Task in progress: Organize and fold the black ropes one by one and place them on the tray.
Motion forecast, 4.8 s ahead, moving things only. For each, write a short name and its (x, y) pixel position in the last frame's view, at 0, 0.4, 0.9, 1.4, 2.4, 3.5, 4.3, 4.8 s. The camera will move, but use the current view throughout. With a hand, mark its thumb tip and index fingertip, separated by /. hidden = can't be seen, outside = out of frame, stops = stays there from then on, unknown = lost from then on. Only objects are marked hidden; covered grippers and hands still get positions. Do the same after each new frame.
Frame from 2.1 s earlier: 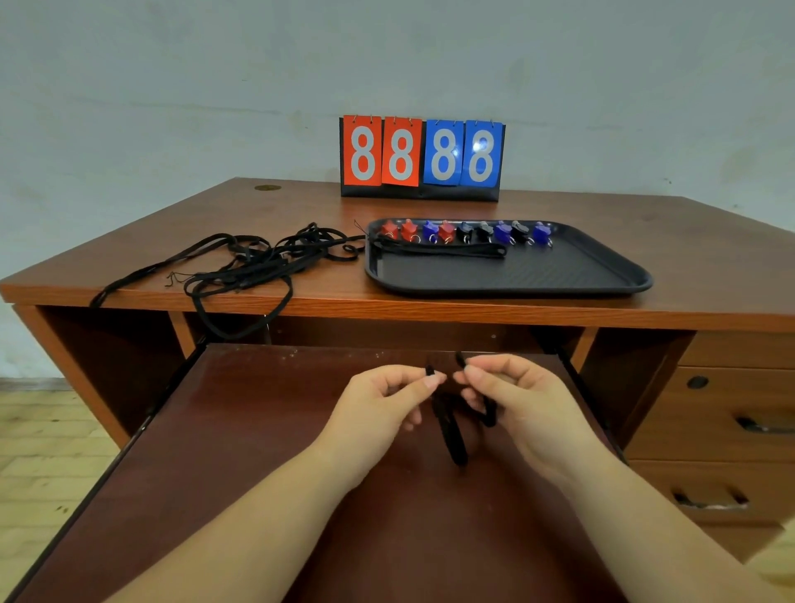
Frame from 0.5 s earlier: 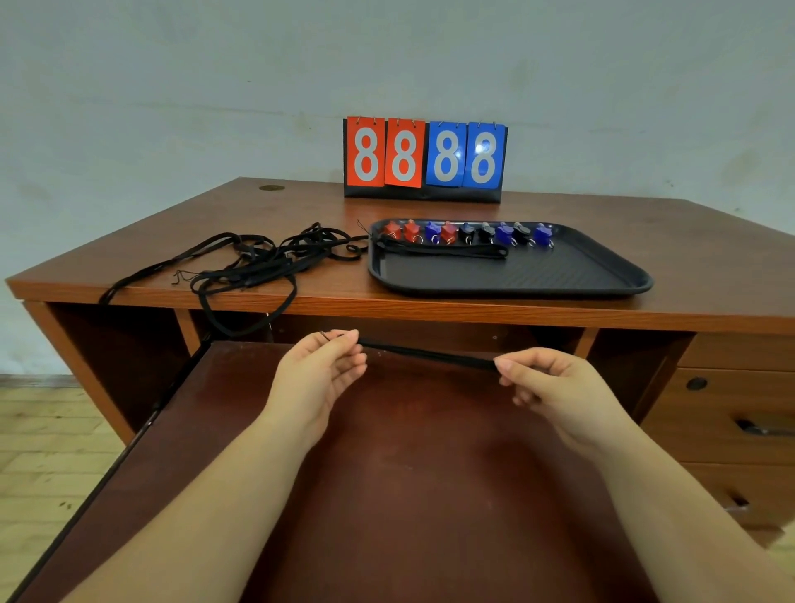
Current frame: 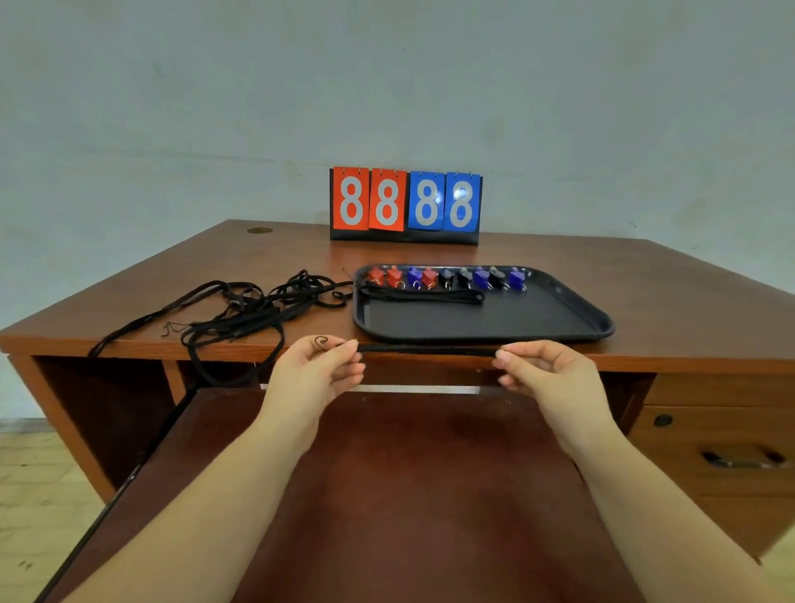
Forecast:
black lanyard rope: (426, 349) (429, 299) (423, 298) stops
black lanyard rope: (230, 329) (230, 329) (230, 329) (230, 329) (294, 318) (330, 303) (380, 303) (435, 308)
left hand: (353, 341)/(349, 341) (377, 299)/(367, 300) (378, 295)/(367, 283) (289, 296)/(291, 292) (271, 300)/(271, 275) (335, 307)/(344, 309) (306, 307)/(309, 307) (309, 311)/(315, 312)
right hand: (499, 355)/(502, 350) (488, 296)/(495, 297) (471, 297)/(476, 295) (384, 301)/(389, 296) (343, 307)/(345, 306) (338, 302)/(346, 312) (474, 294)/(480, 316) (316, 317)/(328, 289)

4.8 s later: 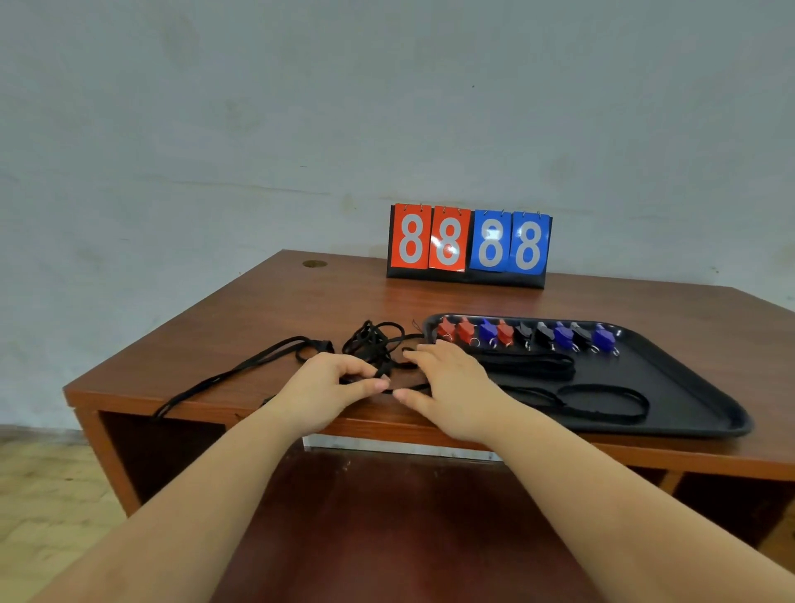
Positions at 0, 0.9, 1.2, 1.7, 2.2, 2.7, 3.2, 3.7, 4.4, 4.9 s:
black lanyard rope: (547, 398) (560, 392) (521, 413) (591, 441) (672, 497) (495, 580) outside (505, 579) outside outside
left hand: (386, 379)/(390, 377) (382, 363)/(382, 376) (374, 361)/(379, 369) (375, 340)/(369, 299) (475, 442)/(468, 490) (402, 481)/(400, 496) (475, 510)/(481, 567) (392, 491)/(407, 532) (524, 548)/(539, 547) (523, 535)/(550, 541)
right hand: (394, 386)/(403, 349) (417, 357)/(433, 387) (460, 342)/(475, 371) (490, 345)/(506, 380) (493, 464)/(523, 521) (517, 542)/(527, 597) (516, 539)/(525, 596) (549, 527)/(549, 570) (524, 538)/(513, 571) (516, 542)/(512, 585)

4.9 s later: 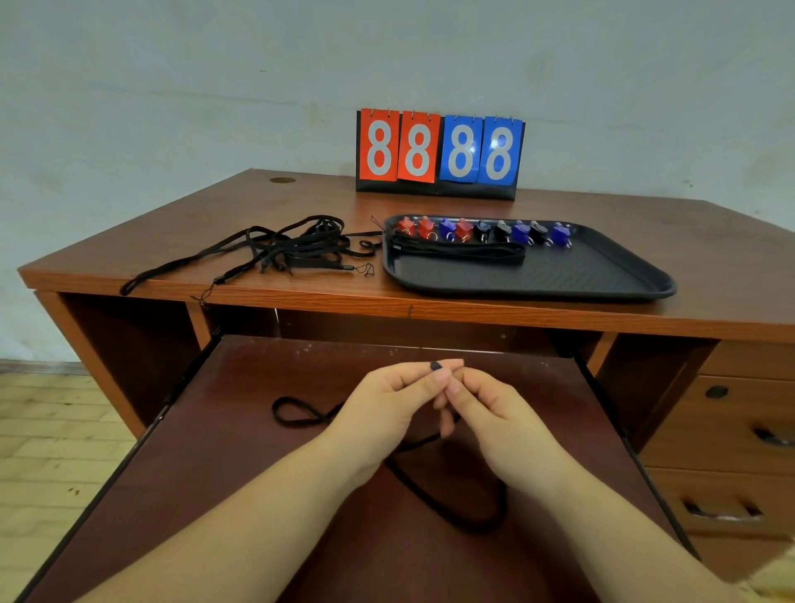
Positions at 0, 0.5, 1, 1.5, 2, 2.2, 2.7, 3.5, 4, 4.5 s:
black lanyard rope: (441, 504) (458, 441) (433, 378) (429, 398) (437, 363) (460, 361) (476, 443) (464, 438) (459, 390) (445, 355)
left hand: (448, 370)/(469, 372) (373, 317)/(387, 333) (374, 328)/(392, 347) (431, 372)/(446, 389) (362, 333)/(383, 343) (387, 352)/(401, 363) (445, 368)/(464, 360) (446, 374)/(457, 361) (413, 343)/(416, 353) (356, 325)/(359, 326)
right hand: (444, 379)/(436, 410) (475, 357)/(483, 387) (484, 356)/(487, 393) (441, 382)/(456, 423) (496, 359)/(489, 392) (520, 339)/(505, 356) (494, 351)/(497, 364) (452, 376)/(446, 379) (445, 380)/(442, 420) (501, 364)/(490, 388)

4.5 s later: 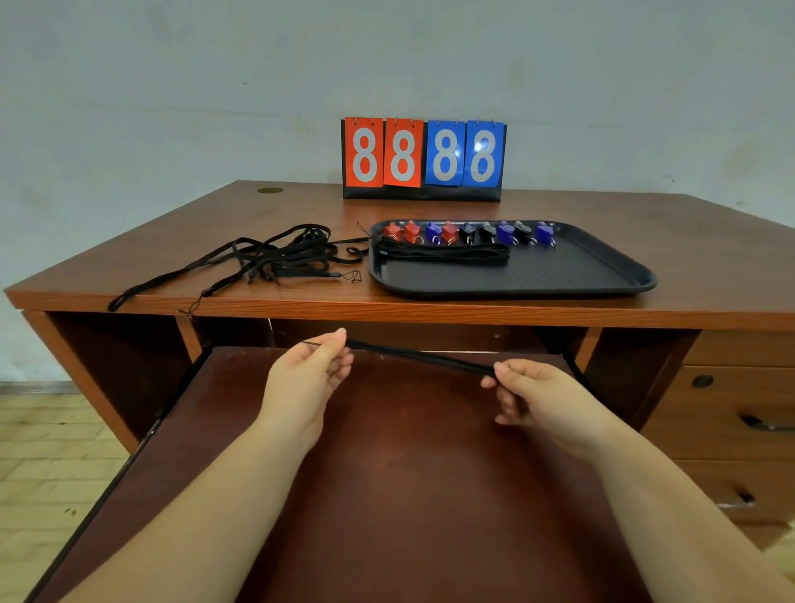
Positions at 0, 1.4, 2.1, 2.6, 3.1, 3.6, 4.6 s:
black lanyard rope: (420, 357) (438, 261) (445, 263) stops
black lanyard rope: (193, 265) (193, 265) (330, 284) (349, 276) (357, 251) (351, 262) (466, 246)
left hand: (344, 331)/(347, 332) (378, 238)/(351, 225) (315, 271)/(317, 273) (310, 265)/(321, 280) (298, 255)/(308, 276) (318, 253)/(327, 273) (303, 252)/(307, 268)
right hand: (489, 364)/(478, 388) (495, 257)/(504, 246) (331, 268)/(338, 267) (396, 269)/(395, 266) (409, 237)/(421, 265) (377, 238)/(379, 224) (461, 238)/(470, 262)

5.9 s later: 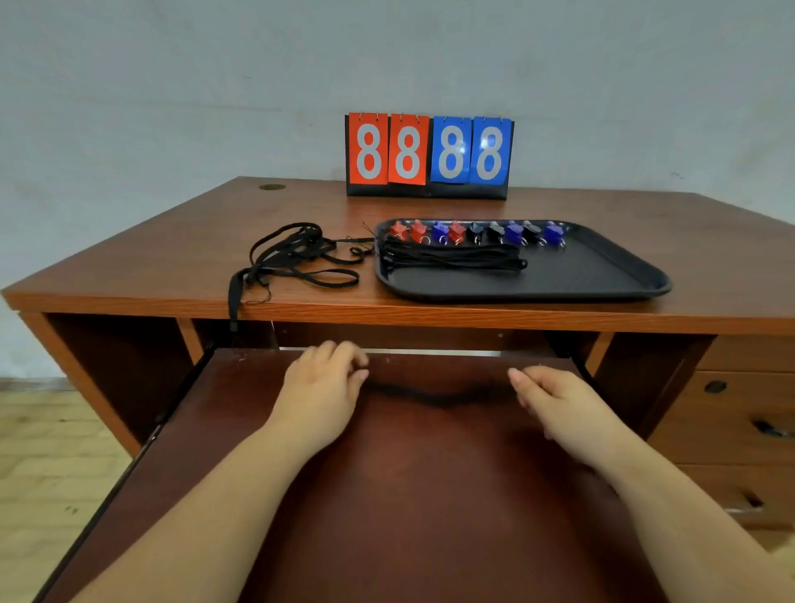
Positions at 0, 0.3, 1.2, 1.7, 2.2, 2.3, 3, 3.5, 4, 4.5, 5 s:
black lanyard rope: (437, 399) (364, 402) (427, 398) (377, 365) (415, 436) (415, 438) (449, 375) (458, 476) (427, 376) (472, 385) (442, 457)
left hand: (362, 365)/(363, 358) (466, 399)/(473, 424) (423, 401)/(439, 359) (449, 397)/(450, 401) (427, 357)/(448, 365) (419, 352)/(440, 358) (343, 342)/(352, 357) (441, 375)/(429, 398) (369, 352)/(367, 368) (428, 398)/(416, 413) (441, 393)/(448, 379)
right hand: (509, 366)/(526, 405) (466, 379)/(477, 422) (461, 389)/(469, 401) (450, 394)/(450, 378) (439, 379)/(434, 417) (444, 386)/(445, 431) (525, 340)/(529, 369) (445, 391)/(452, 430) (488, 359)/(496, 401) (539, 341)/(516, 336) (466, 381)/(465, 382)

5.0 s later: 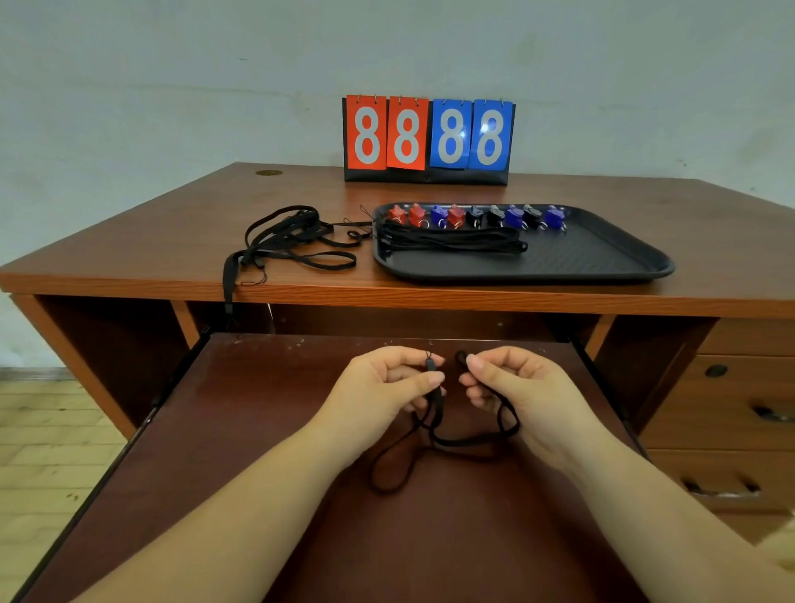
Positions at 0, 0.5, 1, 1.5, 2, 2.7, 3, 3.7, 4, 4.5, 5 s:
black lanyard rope: (441, 438) (439, 434) (443, 457) (423, 347) (432, 329) (461, 251) (459, 249) (478, 248) stops
black lanyard rope: (287, 256) (287, 256) (287, 256) (287, 256) (287, 256) (287, 256) (287, 256) (336, 266) (319, 261) (392, 270) (352, 245)
left hand: (440, 375)/(447, 360) (444, 376)/(457, 355) (435, 367)/(433, 360) (346, 319)/(345, 316) (345, 309)/(340, 302) (398, 239)/(389, 243) (400, 240)/(381, 227) (321, 261)/(325, 261) (312, 260)/(319, 216) (336, 267)/(343, 280) (336, 251)/(347, 265)
right hand: (466, 363)/(464, 363) (451, 375)/(449, 377) (443, 383)/(426, 368) (497, 357)/(485, 383) (515, 341)/(516, 343) (520, 248)/(526, 250) (518, 250)/(526, 248) (330, 264)/(340, 236) (331, 257)/(340, 259) (459, 259)/(458, 256) (369, 230)/(380, 264)

